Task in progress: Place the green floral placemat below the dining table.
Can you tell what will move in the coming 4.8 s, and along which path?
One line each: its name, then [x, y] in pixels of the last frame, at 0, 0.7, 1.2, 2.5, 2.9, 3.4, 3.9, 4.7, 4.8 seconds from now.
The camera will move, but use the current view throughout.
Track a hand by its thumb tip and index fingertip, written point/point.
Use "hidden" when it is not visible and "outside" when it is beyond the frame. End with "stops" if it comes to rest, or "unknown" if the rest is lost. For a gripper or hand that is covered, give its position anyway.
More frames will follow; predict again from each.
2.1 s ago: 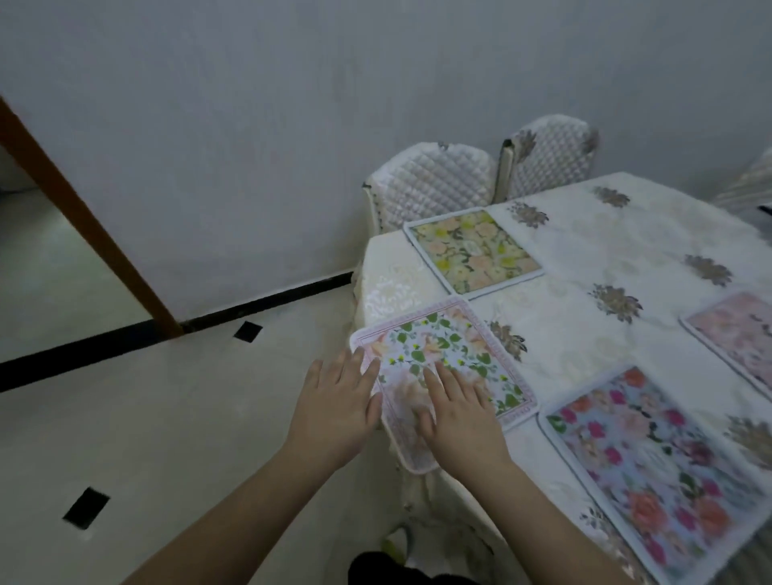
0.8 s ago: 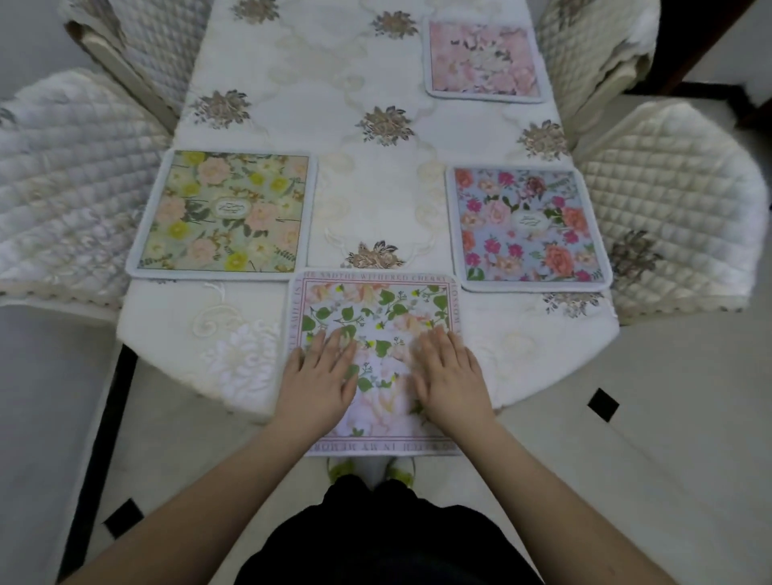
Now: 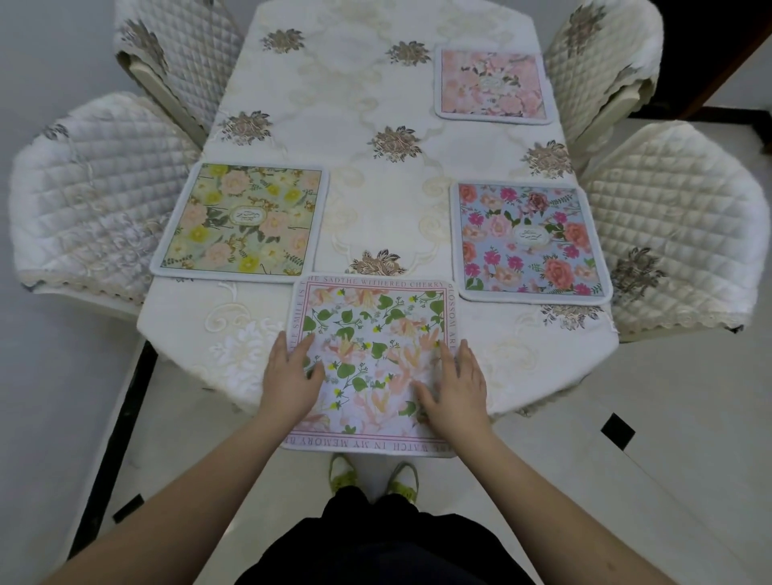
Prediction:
pink-bordered placemat with green leaves and lilies: [370, 359] [372, 362] [372, 359] outside outside outside outside outside [5, 85]
left hand: [319, 362]/[309, 333] [310, 356]/[292, 328] [302, 352]/[281, 319] outside outside outside outside outside outside
right hand: [416, 377]/[447, 340] [438, 367]/[443, 333] [444, 366]/[444, 333] [51, 413]/[38, 359] outside outside/[11, 159] outside [33, 96]/[57, 63] [56, 89]/[81, 59]

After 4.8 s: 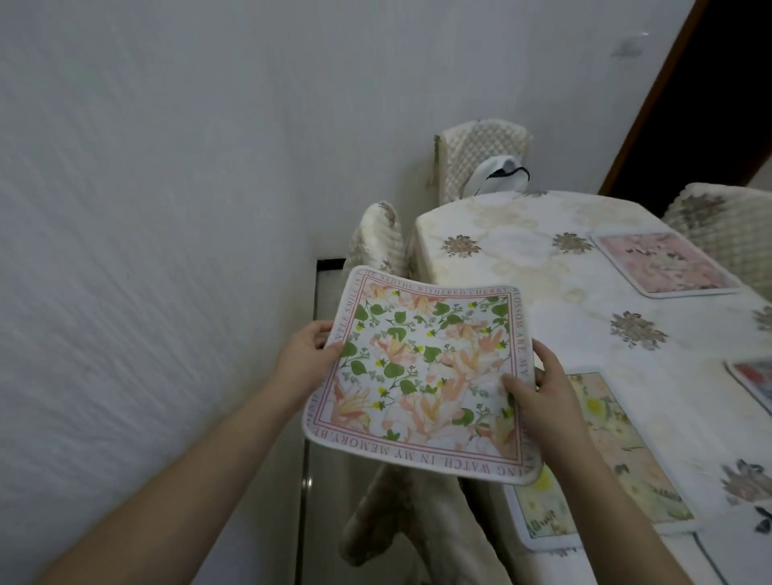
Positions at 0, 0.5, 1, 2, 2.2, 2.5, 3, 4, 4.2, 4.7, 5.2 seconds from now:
pink-bordered placemat with green leaves and lilies: [426, 370] [457, 320] [490, 301] [484, 269] [481, 265] [485, 268] [488, 273] [482, 283] [481, 282] [483, 276] [486, 277]
left hand: [345, 340]/[342, 326] [401, 277]/[404, 266] [451, 252]/[454, 247] [456, 230]/[460, 226] [459, 225]/[464, 221] [467, 228]/[471, 227] [474, 233]/[476, 231] [472, 242]/[471, 243] [471, 242]/[471, 243] [486, 240]/[495, 239] [500, 264]/[518, 263]
right hand: [506, 373]/[522, 339] [527, 331]/[546, 307] [546, 325]/[577, 308] [519, 290]/[547, 283] [510, 285]/[538, 282] [510, 287]/[539, 284] [504, 296]/[526, 293] [497, 304]/[499, 302] [497, 304]/[499, 303] [510, 285]/[527, 287] [511, 275]/[530, 276]

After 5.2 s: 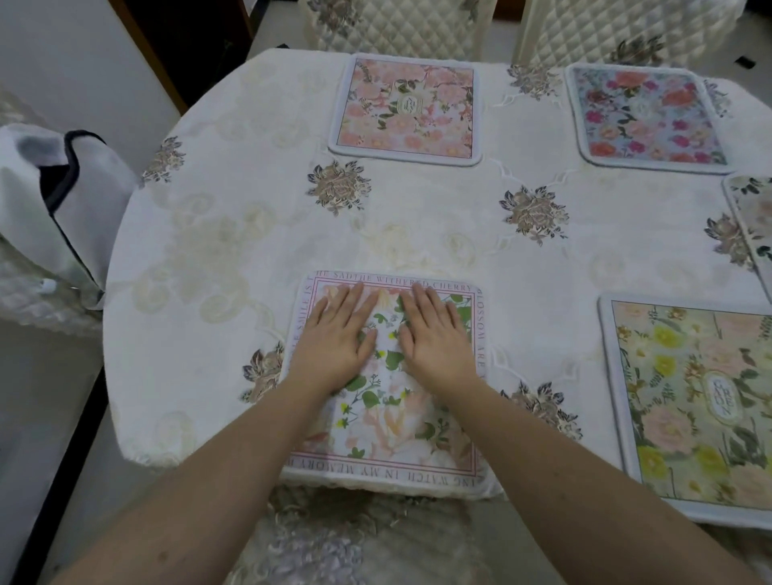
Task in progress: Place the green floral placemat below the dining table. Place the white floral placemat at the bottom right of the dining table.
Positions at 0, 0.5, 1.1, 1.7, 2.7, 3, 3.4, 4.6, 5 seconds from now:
left hand: [371, 328]/[368, 290] [318, 332]/[302, 295] [346, 426]/[344, 379] [385, 409]/[375, 354] outside outside outside outside outside
right hand: [407, 324]/[410, 290] [438, 340]/[453, 309] [418, 424]/[428, 383] [533, 458]/[558, 406] outside outside outside outside outside

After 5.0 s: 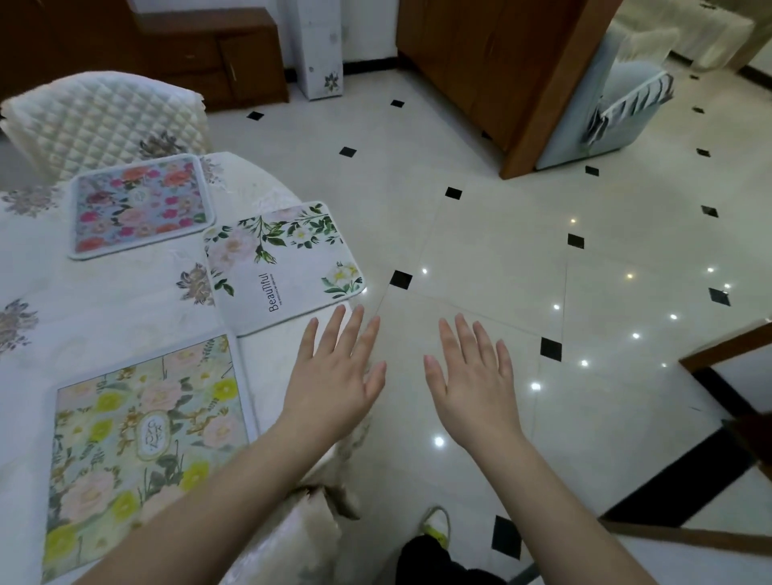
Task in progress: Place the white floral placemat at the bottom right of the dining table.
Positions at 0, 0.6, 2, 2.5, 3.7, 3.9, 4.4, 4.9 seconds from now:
white floral "Beautiful" placemat: [283, 265] [283, 265] [283, 265] [283, 265] [283, 265] [283, 265] [286, 256] [298, 247]
left hand: [378, 361]/[365, 324] [439, 274]/[417, 248] [356, 167]/[318, 165] [300, 202]/[257, 213] [299, 276]/[277, 299] [305, 278]/[285, 311] [305, 280]/[285, 300] [315, 287]/[309, 288]
right hand: [434, 357]/[446, 317] [503, 265]/[497, 236] [377, 138]/[353, 133] [304, 171]/[273, 170] [278, 228]/[254, 237] [278, 228]/[251, 226] [271, 211]/[249, 210] [279, 197]/[273, 200]

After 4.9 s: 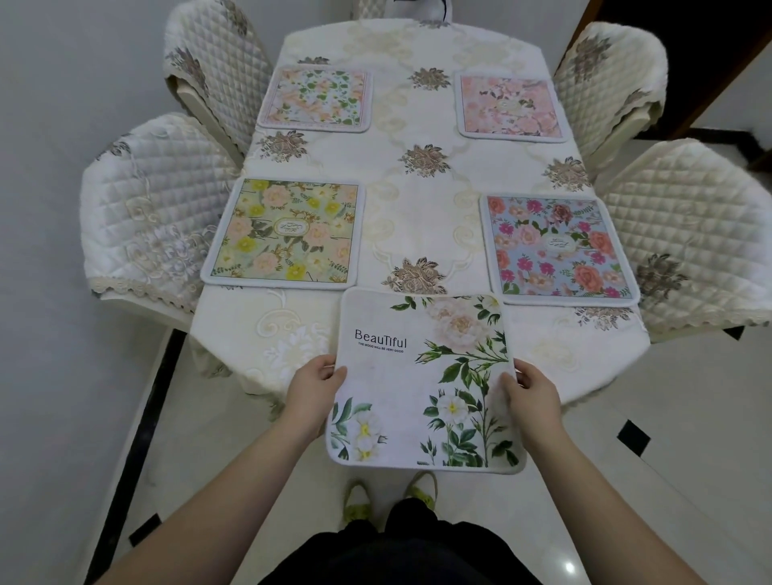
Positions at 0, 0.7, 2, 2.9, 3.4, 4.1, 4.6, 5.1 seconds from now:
white floral "Beautiful" placemat: [425, 378] [513, 385] outside outside outside outside outside outside
left hand: [342, 370]/[345, 364] [421, 328]/[422, 324] outside outside outside outside outside [757, 32]/[748, 34]
right hand: [507, 375]/[501, 364] [628, 427]/[633, 408] outside outside outside outside outside outside

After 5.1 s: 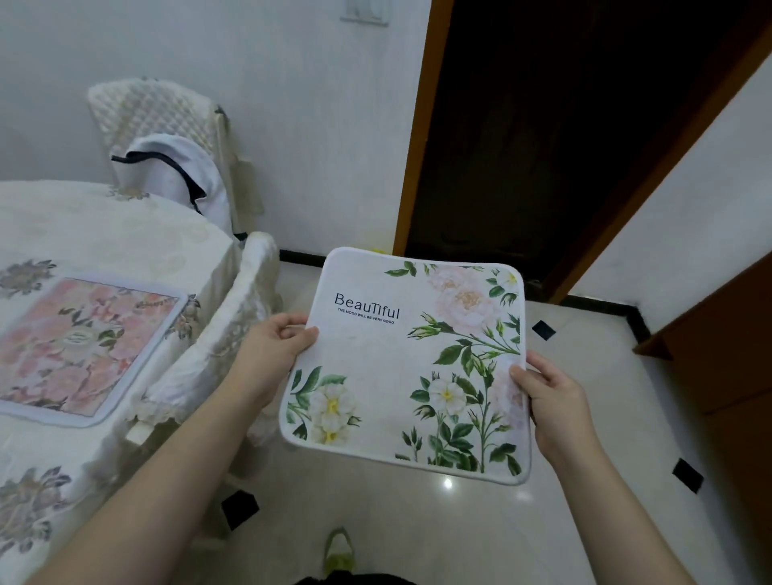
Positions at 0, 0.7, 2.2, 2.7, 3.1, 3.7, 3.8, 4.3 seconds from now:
white floral "Beautiful" placemat: [410, 362] [408, 250] [290, 136] [258, 116] [213, 116] [144, 116] [134, 120] [104, 138]
left hand: [314, 331]/[314, 325] [333, 238]/[333, 234] [236, 145]/[234, 142] [210, 129]/[209, 127] [167, 135]/[166, 132] [102, 140]/[99, 138] [95, 143]/[91, 141] [102, 164]/[98, 168]
right hand: [514, 371]/[515, 352] [478, 246]/[478, 235] [332, 121]/[328, 117] [292, 98]/[287, 97] [243, 94]/[237, 93] [169, 92]/[160, 89] [155, 95]/[147, 94] [94, 111]/[85, 113]

